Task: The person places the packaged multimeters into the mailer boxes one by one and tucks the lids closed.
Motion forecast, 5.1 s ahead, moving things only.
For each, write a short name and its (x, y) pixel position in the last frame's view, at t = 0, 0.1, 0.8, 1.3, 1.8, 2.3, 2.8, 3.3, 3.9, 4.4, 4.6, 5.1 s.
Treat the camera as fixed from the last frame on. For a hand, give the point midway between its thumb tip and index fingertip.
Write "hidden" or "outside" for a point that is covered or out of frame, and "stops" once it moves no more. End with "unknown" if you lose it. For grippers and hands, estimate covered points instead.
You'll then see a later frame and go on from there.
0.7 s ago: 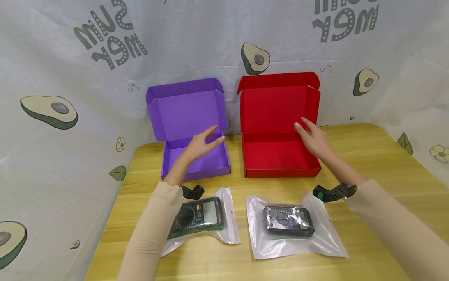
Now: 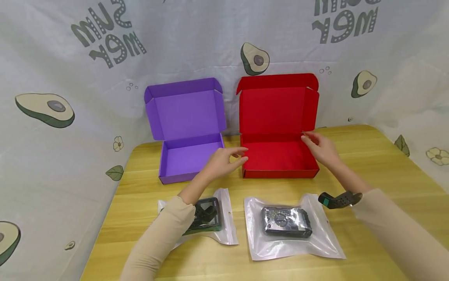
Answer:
small black multimeter in a bag: (286, 222) (286, 222) (286, 222) (289, 223) (289, 223) (290, 221) (288, 215) (284, 192) (280, 176) (277, 154) (277, 150) (275, 149)
left hand: (256, 155) (260, 158) (286, 204) (296, 225) (296, 225) (296, 224) (294, 217) (288, 194) (284, 177) (282, 155) (282, 151) (280, 149)
right hand: (314, 135) (314, 136) (321, 146) (321, 150) stops

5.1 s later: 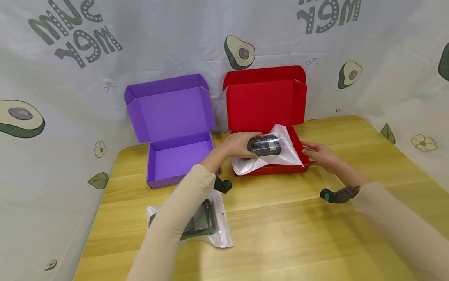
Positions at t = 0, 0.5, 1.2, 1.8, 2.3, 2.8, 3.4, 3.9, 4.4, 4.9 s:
red mailer box: (267, 119) (267, 119) (267, 119) (267, 119) (267, 119) (273, 123) (272, 124) (277, 128) (283, 139) (280, 151)
left hand: (270, 146) (272, 143) (272, 149) (265, 139) (238, 118) (239, 116) (242, 115) (230, 116) (237, 127) (245, 142)
right hand: (310, 146) (310, 146) (311, 147) (313, 149) (313, 130) unknown

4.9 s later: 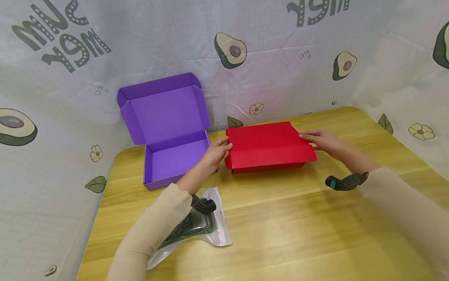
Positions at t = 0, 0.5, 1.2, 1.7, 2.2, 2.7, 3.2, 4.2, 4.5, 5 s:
left hand: (239, 140) (240, 148) (242, 167) (242, 167) (242, 167) (241, 167) (239, 151) unknown
right hand: (309, 135) (307, 141) (314, 155) (316, 155) (313, 156) (313, 157) (305, 157) (307, 159) stops

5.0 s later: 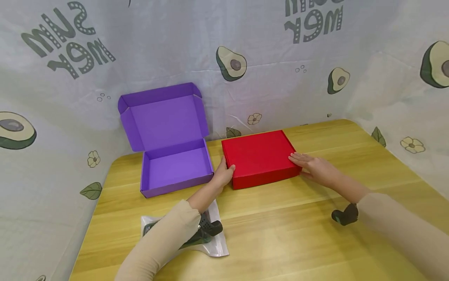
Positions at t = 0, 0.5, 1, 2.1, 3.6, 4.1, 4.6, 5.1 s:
left hand: (237, 160) (237, 160) (236, 160) (246, 170) (246, 173) (246, 172) (241, 162) (218, 166)
right hand: (304, 168) (305, 169) (300, 160) (300, 149) (300, 149) (301, 150) (290, 139) (251, 141)

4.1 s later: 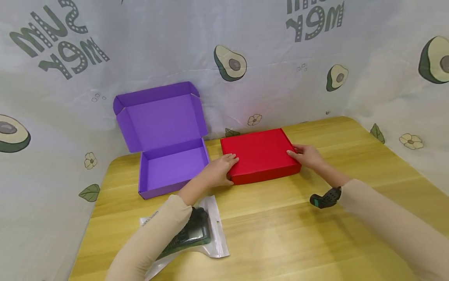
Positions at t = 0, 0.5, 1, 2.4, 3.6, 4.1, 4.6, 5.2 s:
large green-edged multimeter in a bag: (185, 234) (185, 234) (185, 234) (175, 237) (164, 218) (164, 186) (161, 161) (172, 161)
left hand: (245, 172) (240, 162) (217, 167) (200, 221) (184, 213) (184, 183) (180, 158) (190, 159)
right hand: (300, 148) (289, 138) (250, 140) (216, 159) stops

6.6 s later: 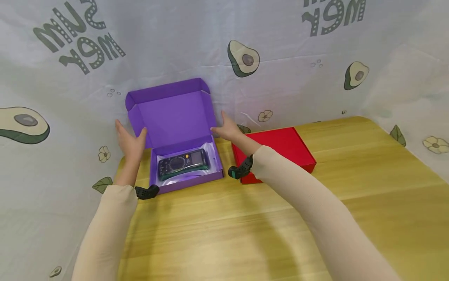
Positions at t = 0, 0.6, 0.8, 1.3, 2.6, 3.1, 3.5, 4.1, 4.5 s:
purple mailer box: (177, 136) (176, 137) (175, 139) (179, 152) (184, 167) stops
left hand: (137, 122) (141, 126) (135, 129) (131, 145) (157, 185) (157, 187) (157, 187) (155, 172) (158, 172)
right hand: (224, 119) (213, 121) (219, 119) (228, 129) (230, 169) (227, 175) (227, 175) (219, 170) (221, 169)

